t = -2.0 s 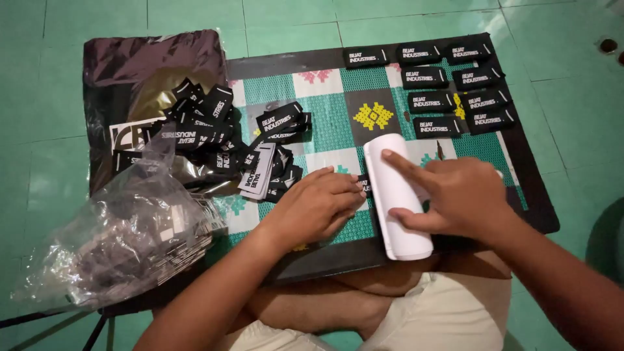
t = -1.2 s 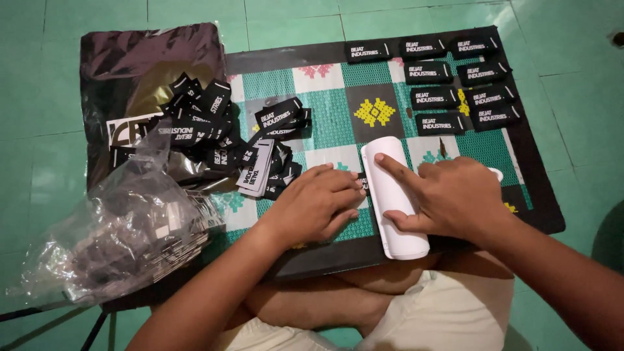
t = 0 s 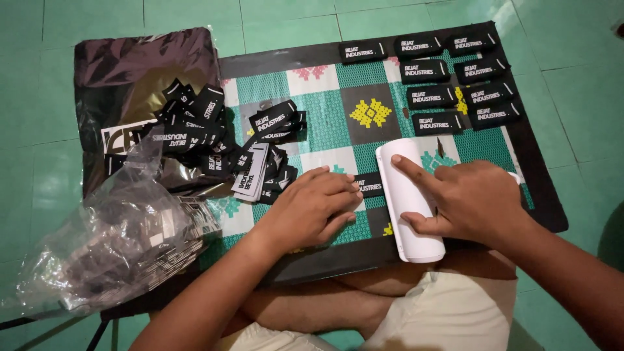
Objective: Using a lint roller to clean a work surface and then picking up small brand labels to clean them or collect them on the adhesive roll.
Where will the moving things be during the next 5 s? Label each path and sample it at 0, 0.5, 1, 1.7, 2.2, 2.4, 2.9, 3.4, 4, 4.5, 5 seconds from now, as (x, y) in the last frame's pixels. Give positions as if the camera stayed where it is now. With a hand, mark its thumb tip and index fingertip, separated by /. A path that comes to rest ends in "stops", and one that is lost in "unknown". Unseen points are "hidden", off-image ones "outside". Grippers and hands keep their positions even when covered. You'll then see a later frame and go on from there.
white lint roller: (413, 200) (422, 199) (434, 192) (390, 197) (400, 197) (403, 197) (410, 197) (413, 198) (416, 198) (434, 196) (411, 197)
right hand: (405, 219)/(398, 160) (415, 218)/(408, 159) (428, 213)/(425, 146) (381, 215)/(373, 157) (389, 215)/(381, 157) (392, 215)/(385, 156) (400, 217)/(393, 158) (405, 217)/(396, 158) (408, 216)/(399, 159) (425, 216)/(419, 156) (406, 215)/(400, 155)

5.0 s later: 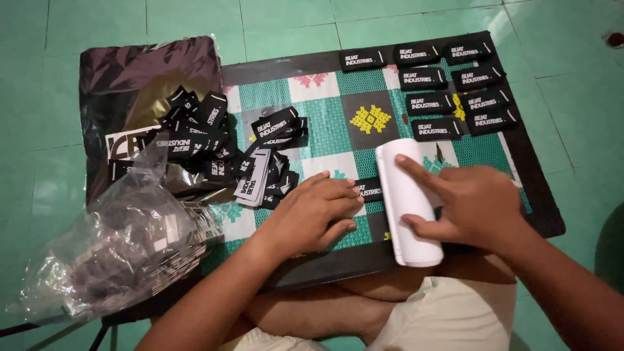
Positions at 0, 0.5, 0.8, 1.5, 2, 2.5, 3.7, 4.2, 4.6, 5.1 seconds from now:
white lint roller: (411, 202) (389, 204) (389, 203) (401, 203) (412, 203) (428, 201) (391, 205) (396, 206) (400, 208) (405, 207)
right hand: (406, 220)/(400, 161) (369, 234)/(370, 161) (365, 227)/(364, 164) (380, 225)/(376, 166) (392, 225)/(389, 165) (404, 223)/(405, 162) (370, 225)/(366, 166) (375, 224)/(371, 167) (378, 225)/(376, 168) (384, 226)/(382, 169)

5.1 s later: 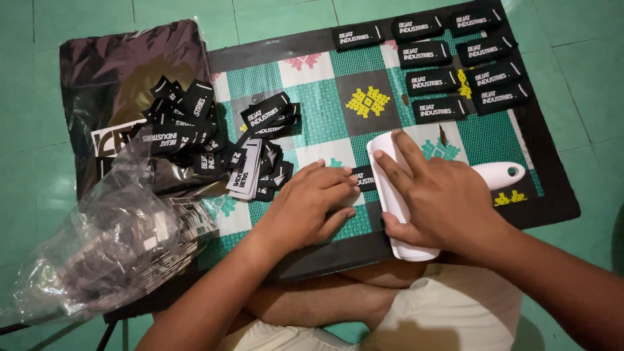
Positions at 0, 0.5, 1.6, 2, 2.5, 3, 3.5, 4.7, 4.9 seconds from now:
white lint roller: (406, 195) (412, 195) (447, 193) (389, 196) (397, 196) (407, 196) (413, 196) (439, 189) (394, 194)
right hand: (383, 215)/(381, 155) (390, 217)/(387, 154) (430, 216)/(433, 144) (371, 217)/(366, 152) (375, 217)/(370, 156) (383, 216)/(379, 155) (392, 216)/(387, 155) (423, 213)/(426, 141) (378, 217)/(371, 149)

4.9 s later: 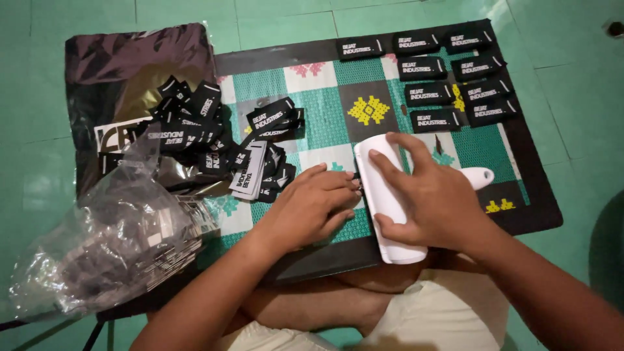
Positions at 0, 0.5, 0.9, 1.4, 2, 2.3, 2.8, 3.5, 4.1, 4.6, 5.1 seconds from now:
white lint roller: (394, 198) (394, 199) (403, 200) (411, 201) (415, 200) (417, 200) (438, 198) (390, 196) (401, 197) (410, 197) (414, 197)
right hand: (378, 220)/(373, 155) (374, 218)/(370, 161) (382, 219)/(376, 161) (388, 219)/(387, 161) (395, 220)/(392, 160) (397, 220)/(394, 160) (420, 217)/(422, 157) (371, 214)/(367, 153) (378, 216)/(375, 156) (387, 217)/(387, 156) (393, 217)/(392, 154)

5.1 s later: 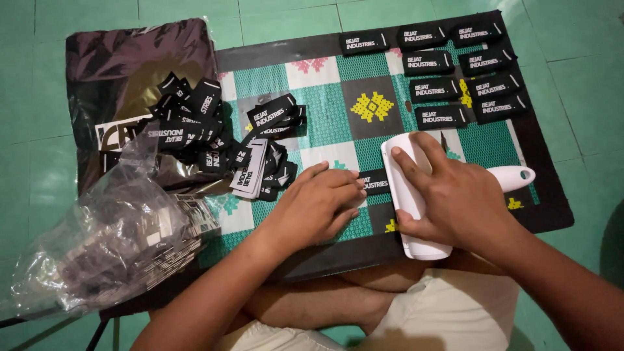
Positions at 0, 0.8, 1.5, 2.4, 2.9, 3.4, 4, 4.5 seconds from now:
white lint roller: (419, 196) (443, 193) (397, 196) (413, 198) (419, 197) (422, 197) (456, 195) (395, 195)
right hand: (398, 216)/(397, 152) (424, 214)/(427, 148) (376, 213)/(373, 150) (390, 214)/(387, 154) (398, 215)/(396, 153) (403, 215)/(401, 152) (437, 210)/(442, 145) (375, 213)/(371, 151)

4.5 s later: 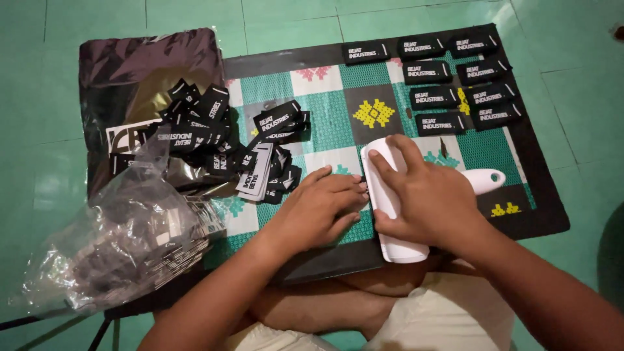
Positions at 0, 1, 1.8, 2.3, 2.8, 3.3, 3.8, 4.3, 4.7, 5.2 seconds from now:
white lint roller: (398, 199) (411, 201) (420, 200) (424, 201) (440, 200) (466, 196) (494, 183) stops
left hand: (356, 217)/(364, 202) (357, 218)/(366, 199) (356, 218)/(366, 201) (356, 218)/(366, 201) (356, 218)/(365, 199) (359, 220)/(368, 203) (360, 220)/(369, 204) (363, 220)/(367, 204) (365, 204)/(361, 199) (361, 200)/(356, 198)
right hand: (378, 216)/(374, 156) (385, 218)/(383, 159) (395, 219)/(391, 160) (399, 220)/(397, 160) (417, 217)/(419, 158) (460, 205)/(467, 143) (484, 186)/(498, 142) (402, 195)/(400, 189) (395, 193)/(398, 188) (393, 194)/(397, 194)

